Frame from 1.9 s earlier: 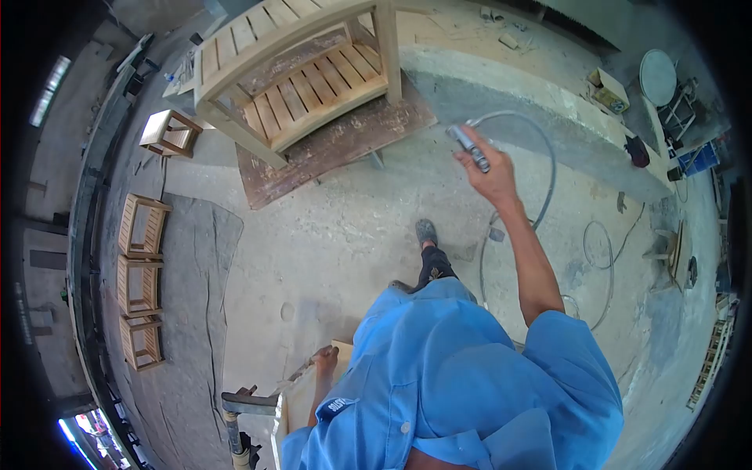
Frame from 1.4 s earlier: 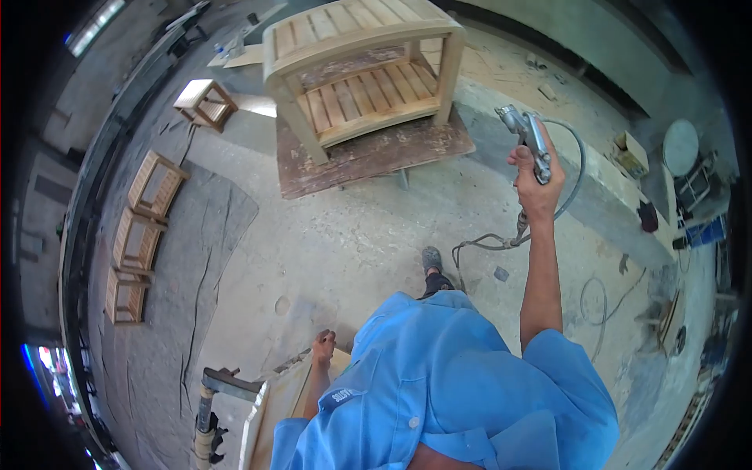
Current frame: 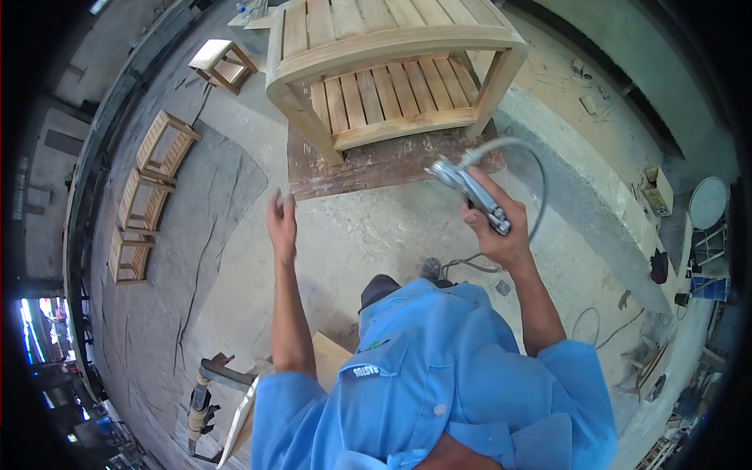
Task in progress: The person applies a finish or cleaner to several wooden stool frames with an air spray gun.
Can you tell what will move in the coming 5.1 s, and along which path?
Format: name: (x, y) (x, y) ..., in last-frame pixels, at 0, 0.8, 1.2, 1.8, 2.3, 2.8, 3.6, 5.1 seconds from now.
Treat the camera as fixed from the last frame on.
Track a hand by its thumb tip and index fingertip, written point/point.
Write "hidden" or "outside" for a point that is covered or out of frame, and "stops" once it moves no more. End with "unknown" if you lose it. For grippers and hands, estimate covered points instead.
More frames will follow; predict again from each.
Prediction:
slatted wooden stool: (394, 68) (378, 50) (374, 39) (379, 33) (375, 38) (378, 16) (348, 18) (411, 89)
metal air spray gun with hose: (470, 192) (433, 176) (374, 165) (487, 170) (448, 139) (450, 138) (391, 113) (416, 158)
left hand: (290, 201)/(280, 193) (289, 12)/(283, 13) outside/(278, 3) outside/(276, 5) outside/(274, 6) outside outside (306, 72)/(307, 70)
right hand: (461, 218)/(471, 172) (421, 187)/(439, 166) (365, 180)/(381, 151) (475, 173)/(495, 161) (436, 141)/(457, 125) (439, 135)/(459, 128) (386, 109)/(385, 113) (409, 174)/(415, 143)

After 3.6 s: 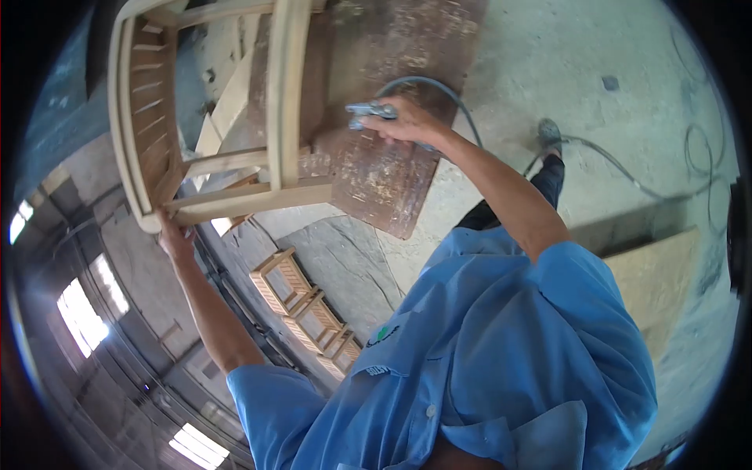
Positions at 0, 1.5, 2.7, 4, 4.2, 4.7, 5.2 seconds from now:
slatted wooden stool: (221, 112) (341, 91) (380, 88) (350, 103) stops
metal air spray gun with hose: (371, 113) (481, 200) (726, 218) (669, 225) (653, 222) (610, 212) (675, 280)
worn brown turntable board: (370, 100) (370, 100) (447, 76) (424, 77) stops
left hand: (159, 208)/(170, 211) (269, 253)/(268, 228) (477, 198)/(446, 174) (588, 262)/(583, 256) (596, 269)/(590, 266) (597, 276)/(592, 273) (586, 268)/(580, 264)
right hand: (363, 122)/(367, 118) (497, 230)/(456, 182) (718, 239)/(728, 202) (666, 234)/(668, 224) (650, 234)/(648, 222) (611, 224)/(596, 210) (670, 289)/(682, 267)

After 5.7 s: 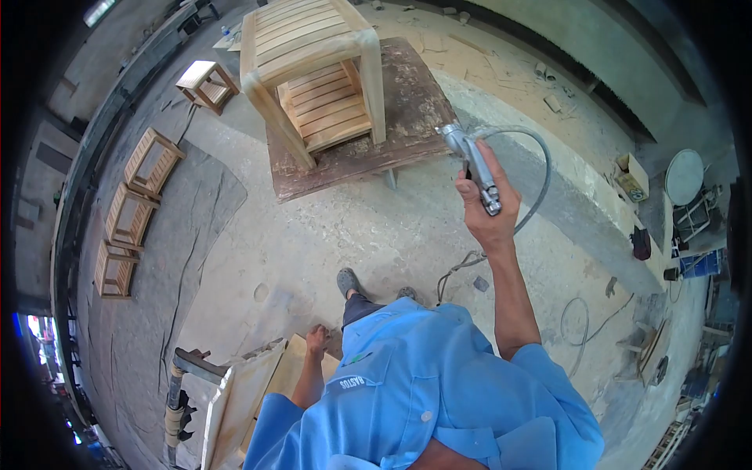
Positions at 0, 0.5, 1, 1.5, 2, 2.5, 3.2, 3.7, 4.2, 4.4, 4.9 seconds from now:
slatted wooden stool: (315, 76) (315, 76) (315, 76) (315, 76) (315, 76) (315, 76) (312, 66) (297, 44) (293, 33) (290, 33) (292, 24)
metal air spray gun with hose: (472, 164) (431, 200) (472, 138) (412, 150) (354, 205) (267, 64) (395, 59) (387, 120) (327, 85) (305, 79) (388, 22)
left hand: (323, 325)/(324, 325) (325, 339)/(323, 338) (324, 329)/(321, 329) (319, 316)/(318, 316) (327, 327)/(327, 329) (287, 243)/(289, 245) (264, 96)/(255, 88) (236, 15)/(235, 25) outside/(232, 4) outside/(232, 2) outside
right hand: (455, 181)/(480, 142) (423, 210)/(431, 184) (455, 157)/(470, 122) (402, 178)/(412, 130) (350, 215)/(346, 191) (251, 81)/(279, 50) (374, 56)/(414, 57) (374, 122)/(398, 111) (315, 98)/(334, 73) (297, 91)/(312, 66) (380, 23)/(390, 19)

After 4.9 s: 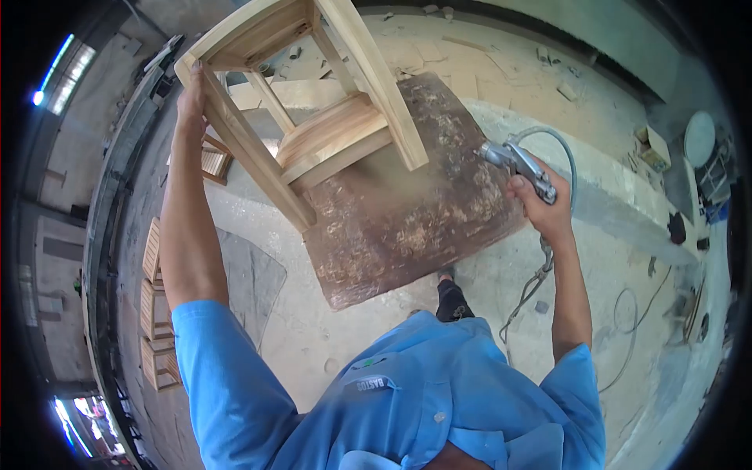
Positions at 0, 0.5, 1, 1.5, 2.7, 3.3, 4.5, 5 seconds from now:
slatted wooden stool: (303, 106) (293, 91) (288, 95) (287, 99) (305, 104) (319, 112) (391, 177) (406, 139)
metal air spray gun with hose: (519, 167) (387, 36) (329, 60) (324, 42) (350, 185) (428, 216) (536, 284) (566, 306)
worn brown turntable board: (405, 194) (405, 194) (405, 194) (405, 194) (405, 194) (405, 194) (405, 194) (442, 220)
left hand: (198, 60)/(202, 82) (200, 47)/(208, 69) (197, 48)/(203, 70) (195, 49)/(197, 69) (223, 34)/(194, 48) (231, 42)/(198, 62) (364, 258)/(347, 241) (398, 261)/(376, 232)
right hand: (513, 175)/(513, 150) (381, 44)/(378, 36) (331, 68)/(331, 68) (338, 48)/(337, 46) (341, 192)/(352, 174) (421, 222)/(432, 204) (536, 295)/(534, 269) (562, 325)/(565, 291)

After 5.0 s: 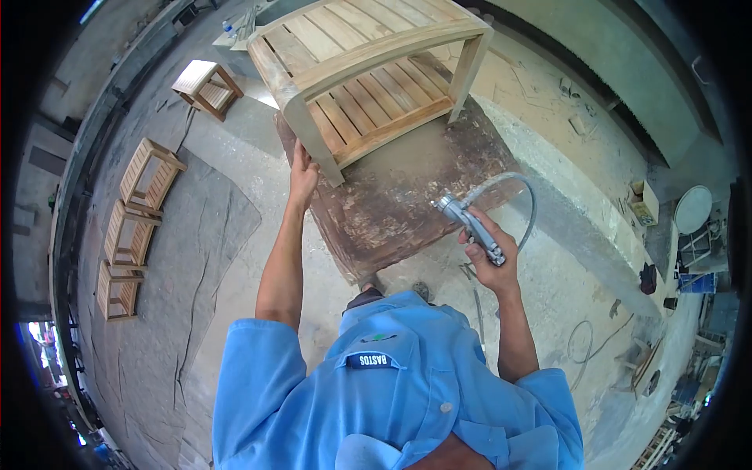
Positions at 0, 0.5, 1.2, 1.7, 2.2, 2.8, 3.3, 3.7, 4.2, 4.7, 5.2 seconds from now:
metal air spray gun with hose: (470, 227) (480, 236) (591, 229) (532, 224) (435, 193) (392, 199) (380, 112) (399, 90) (424, 102) (432, 88) (396, 70)
worn brown turntable board: (394, 176) (399, 166) (397, 159) (391, 164) (385, 159) (383, 155) (384, 161) stops
left hand: (317, 167)/(304, 136) (360, 275)/(357, 253) (346, 255)/(342, 234) (342, 255)/(339, 234) (356, 258)/(346, 233) (363, 257)/(352, 236) (343, 241)/(342, 232) (331, 235)/(330, 229) (331, 234)/(329, 230) (322, 230)/(322, 227) (241, 77)/(235, 74)
right hand: (463, 248)/(472, 210) (475, 262)/(481, 220) (580, 243)/(591, 219) (526, 237)/(534, 211) (431, 227)/(440, 180) (392, 214)/(389, 185) (376, 122)/(379, 98) (388, 93)/(400, 85) (413, 103)/(421, 96) (421, 90)/(429, 83) (382, 72)/(391, 68)

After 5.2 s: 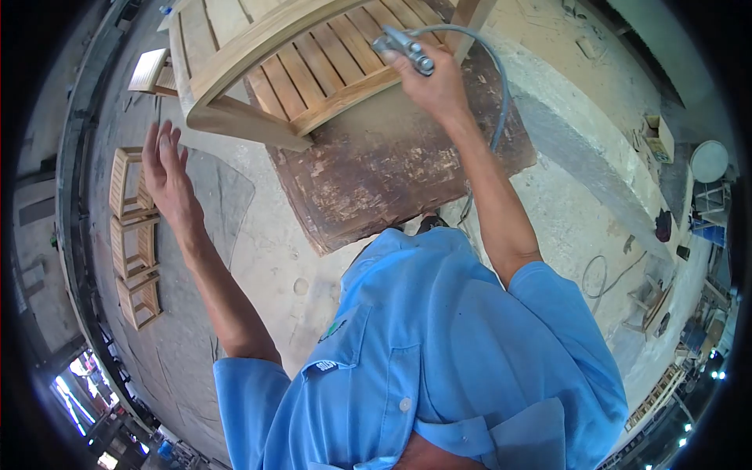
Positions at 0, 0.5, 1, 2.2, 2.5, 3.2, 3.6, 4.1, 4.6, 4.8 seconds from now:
slatted wooden stool: (323, 49) (323, 49) (323, 49) (323, 49) (323, 49) (323, 49) (323, 49) (322, 15) outside outside
metal air spray gun with hose: (404, 48) (330, 70) (318, 68) (469, 84) (389, 115) (473, 83) (461, 63) (472, 113) (564, 16) (537, 8)
left hand: (168, 139)/(160, 125) (188, 105)/(181, 100) (189, 101)/(181, 98) (182, 103)/(180, 97) (182, 104)/(179, 97) (187, 100)/(181, 92) (182, 100)/(175, 91) (170, 65)/(169, 62) (224, 9)/(218, 16) (229, 23)/(217, 32)
right hand: (384, 57)/(394, 42) (312, 85)/(321, 69) (301, 83)/(314, 71) (450, 91)/(466, 80) (379, 124)/(388, 105) (454, 89)/(476, 77) (436, 69)/(468, 47) (452, 121)/(477, 99) (553, 21)/(559, 10) (517, 14)/outside

